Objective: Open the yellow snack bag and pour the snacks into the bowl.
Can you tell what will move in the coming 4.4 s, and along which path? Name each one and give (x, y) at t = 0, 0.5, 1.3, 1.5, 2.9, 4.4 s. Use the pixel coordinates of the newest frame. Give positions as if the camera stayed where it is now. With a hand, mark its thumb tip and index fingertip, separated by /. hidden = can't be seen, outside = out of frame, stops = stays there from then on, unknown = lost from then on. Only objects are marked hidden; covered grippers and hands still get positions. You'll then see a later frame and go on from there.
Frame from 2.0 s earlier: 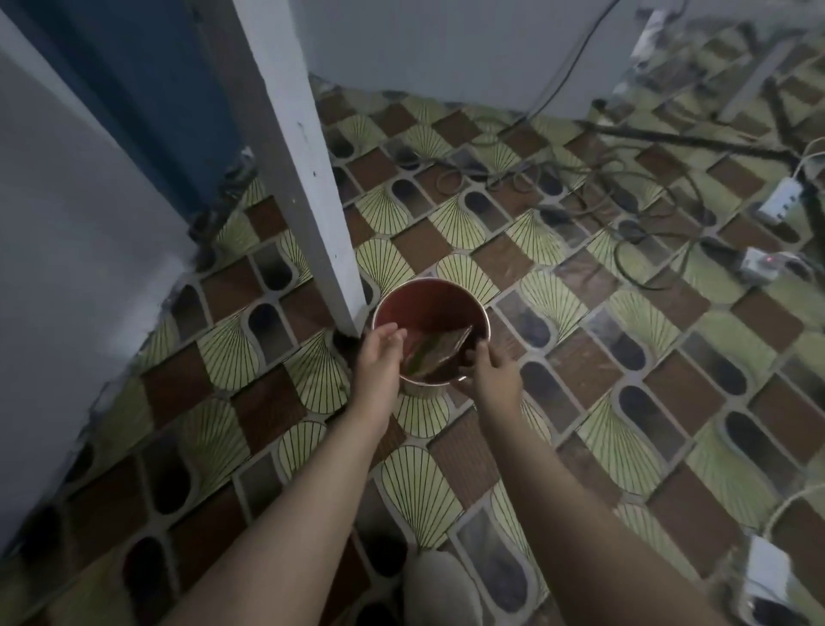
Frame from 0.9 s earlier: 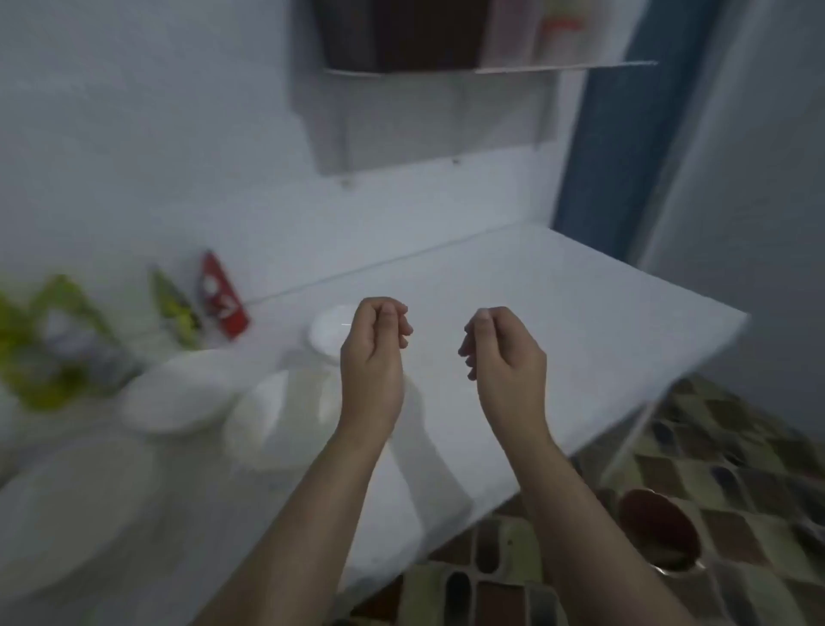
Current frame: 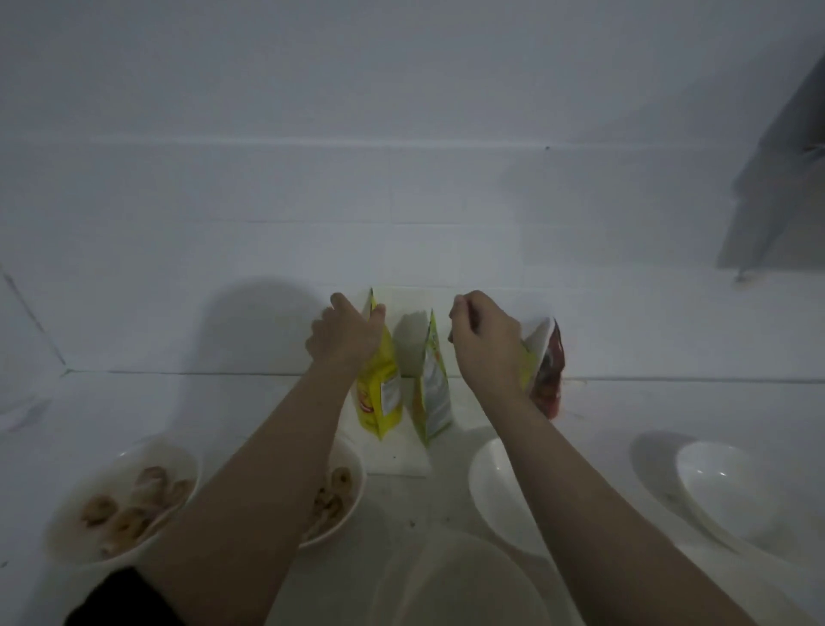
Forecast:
yellow Nabati snack bag: (379, 377) (377, 373) (745, 466) outside outside outside
left hand: (377, 303)/(342, 310) (365, 313)/(359, 327) (799, 412)/(757, 505) outside outside outside
right hand: (464, 298)/(456, 324) (433, 310)/(430, 336) outside/(802, 501) outside outside outside

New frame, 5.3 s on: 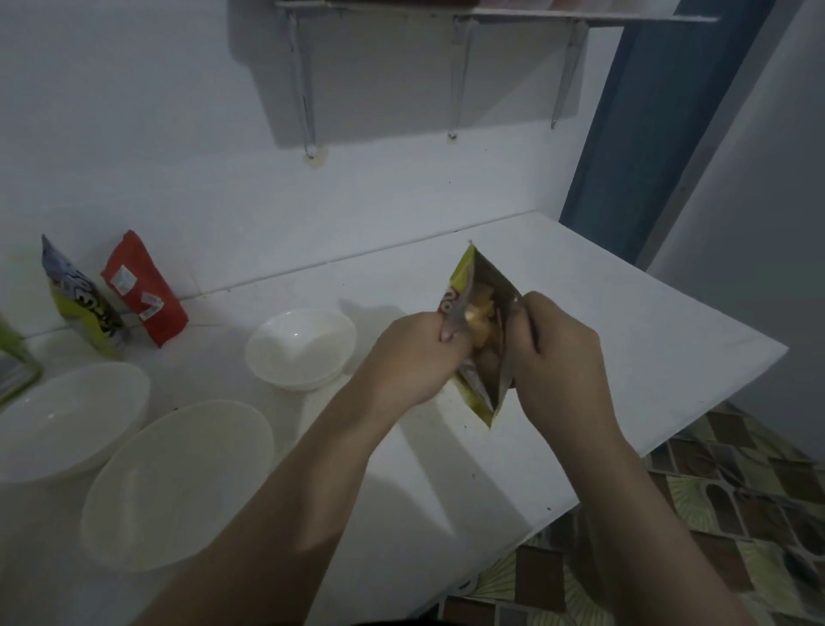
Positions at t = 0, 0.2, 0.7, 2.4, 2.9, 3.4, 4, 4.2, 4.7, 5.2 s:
yellow Nabati snack bag: (480, 336) (489, 338) (477, 349) (433, 283) outside outside outside outside outside outside
left hand: (468, 322)/(457, 357) (453, 314)/(434, 350) (458, 365)/(452, 299) (355, 275)/(382, 279) unknown
right hand: (517, 305)/(513, 337) (557, 314)/(538, 337) (501, 339)/(518, 344) (481, 303)/(461, 233) (93, 218)/(134, 308) outside outside outside outside outside

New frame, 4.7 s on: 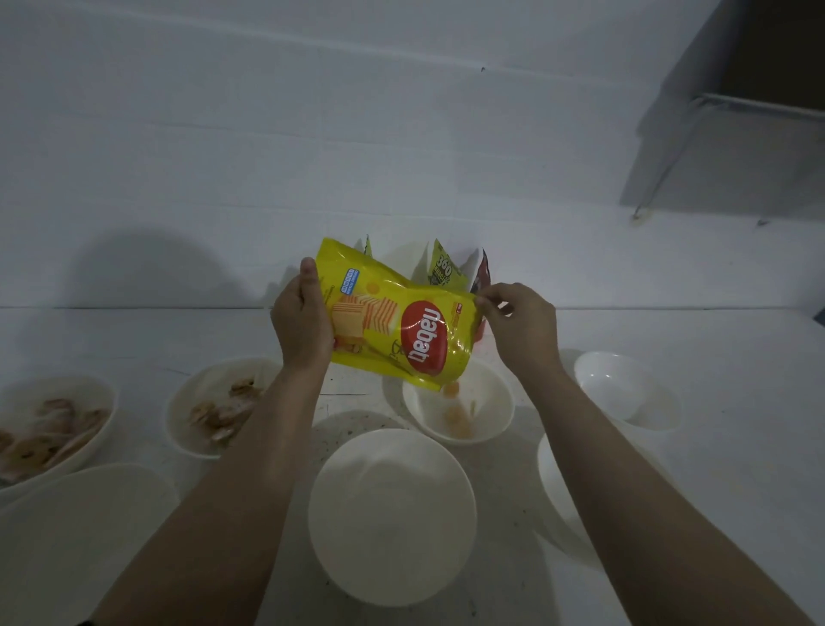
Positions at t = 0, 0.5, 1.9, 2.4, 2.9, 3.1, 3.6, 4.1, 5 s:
yellow Nabati snack bag: (394, 318) (388, 315) (382, 311) (379, 313) (552, 320) (601, 325) (617, 324) (625, 321) (639, 318)
left hand: (305, 259)/(313, 307) (292, 257)/(302, 304) (283, 255)/(294, 303) (269, 272)/(301, 312) (479, 264)/(497, 290) (537, 266)/(527, 285) (596, 251)/(550, 273) (590, 255)/(585, 297) (614, 251)/(610, 295)
right hand: (483, 302)/(475, 302) (476, 301)/(470, 301) (472, 289)/(464, 288) (474, 263)/(461, 260) (655, 285)/(645, 278) (700, 301)/(692, 297) (687, 321)/(676, 322) (686, 322)/(676, 323) (673, 294)/(656, 293)

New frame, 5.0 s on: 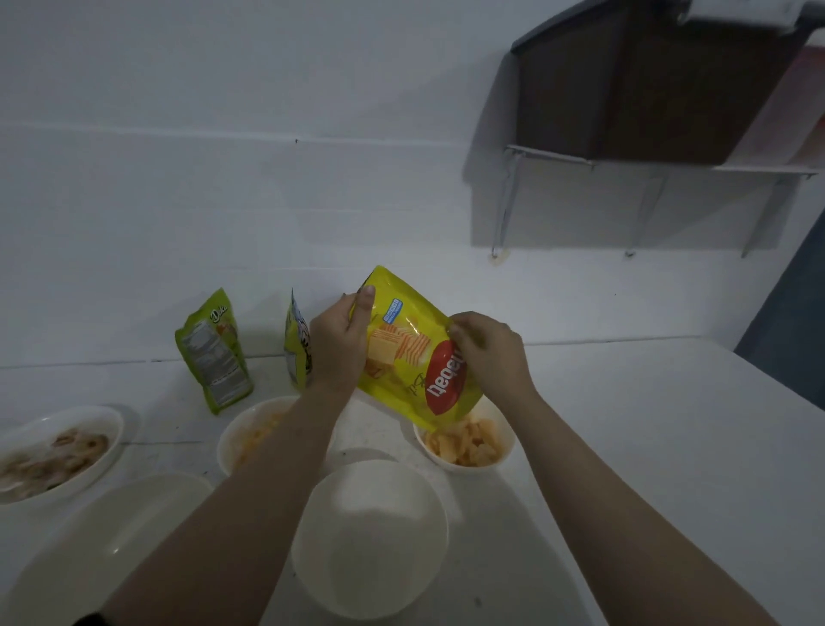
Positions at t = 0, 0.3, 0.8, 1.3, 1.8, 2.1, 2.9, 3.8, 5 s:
yellow Nabati snack bag: (412, 351) (418, 348) (442, 340) (478, 347) (475, 355) (475, 350) (476, 360) (490, 343) (455, 333)
left hand: (366, 289)/(360, 329) (375, 301)/(354, 327) (421, 347)/(436, 333) (463, 329)/(462, 320) (453, 327)/(462, 320) (448, 311)/(458, 314) (454, 319)/(458, 307) (444, 381)/(448, 363) (416, 291)/(422, 290)
right hand: (457, 326)/(446, 326) (470, 325)/(457, 324) (510, 341)/(497, 336) (538, 360)/(523, 358) (535, 324)/(520, 316) (530, 325)/(521, 310) (512, 316)/(509, 318) (536, 304)/(531, 309) (468, 392)/(473, 386)

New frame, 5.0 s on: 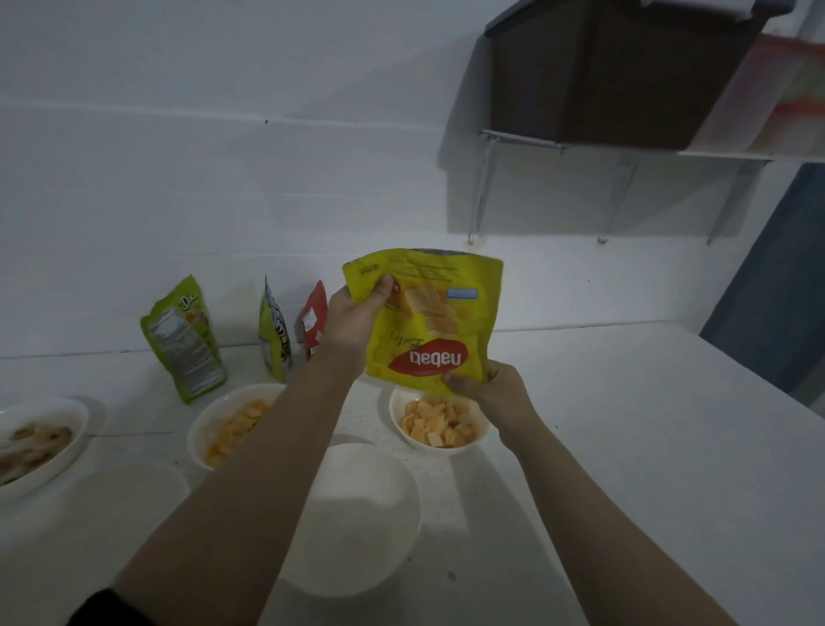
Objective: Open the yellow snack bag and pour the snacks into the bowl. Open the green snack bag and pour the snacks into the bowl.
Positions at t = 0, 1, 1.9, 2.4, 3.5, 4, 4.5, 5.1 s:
yellow Nabati snack bag: (429, 316) (395, 310) outside outside outside outside hidden hidden
left hand: (389, 275)/(395, 274) (310, 353)/(313, 358) outside outside outside outside (810, 461)/outside (177, 338)/(185, 328)
right hand: (442, 375)/(447, 369) (444, 385)/(436, 384) outside outside outside outside outside (296, 305)/(274, 334)

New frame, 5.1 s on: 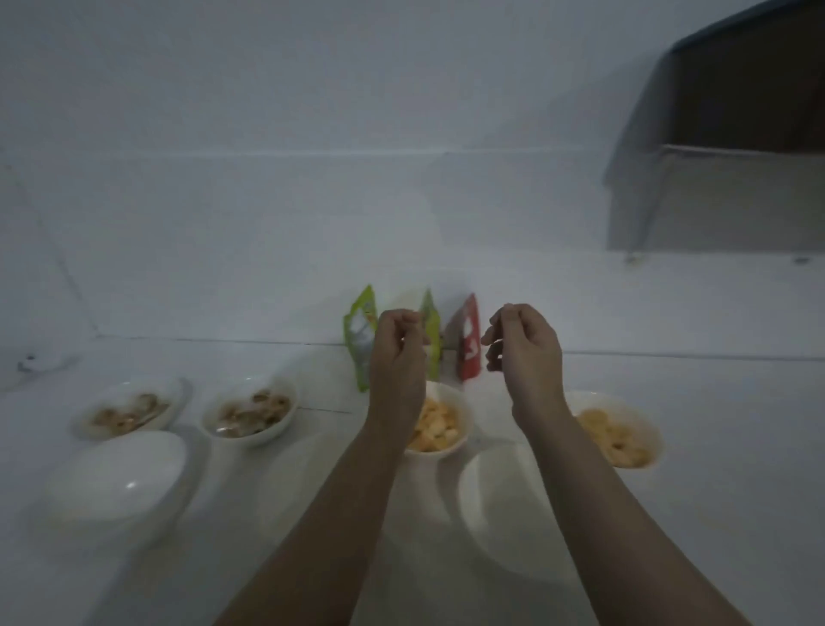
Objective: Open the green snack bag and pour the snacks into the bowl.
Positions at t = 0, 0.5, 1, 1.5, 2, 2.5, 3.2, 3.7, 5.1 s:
green snack bag with silver back label: (361, 336) (361, 336) (370, 342) (356, 314) (188, 389) outside outside outside outside
left hand: (412, 331)/(421, 323) (360, 279)/(358, 288) (355, 296)/(355, 313) (332, 280)/(328, 311) (131, 360)/(141, 409) outside outside outside outside
right hand: (509, 310)/(493, 334) (407, 274)/(396, 290) (408, 292)/(400, 308) (394, 285)/(384, 303) (265, 358)/(252, 376) (46, 374)/(27, 395) outside outside outside

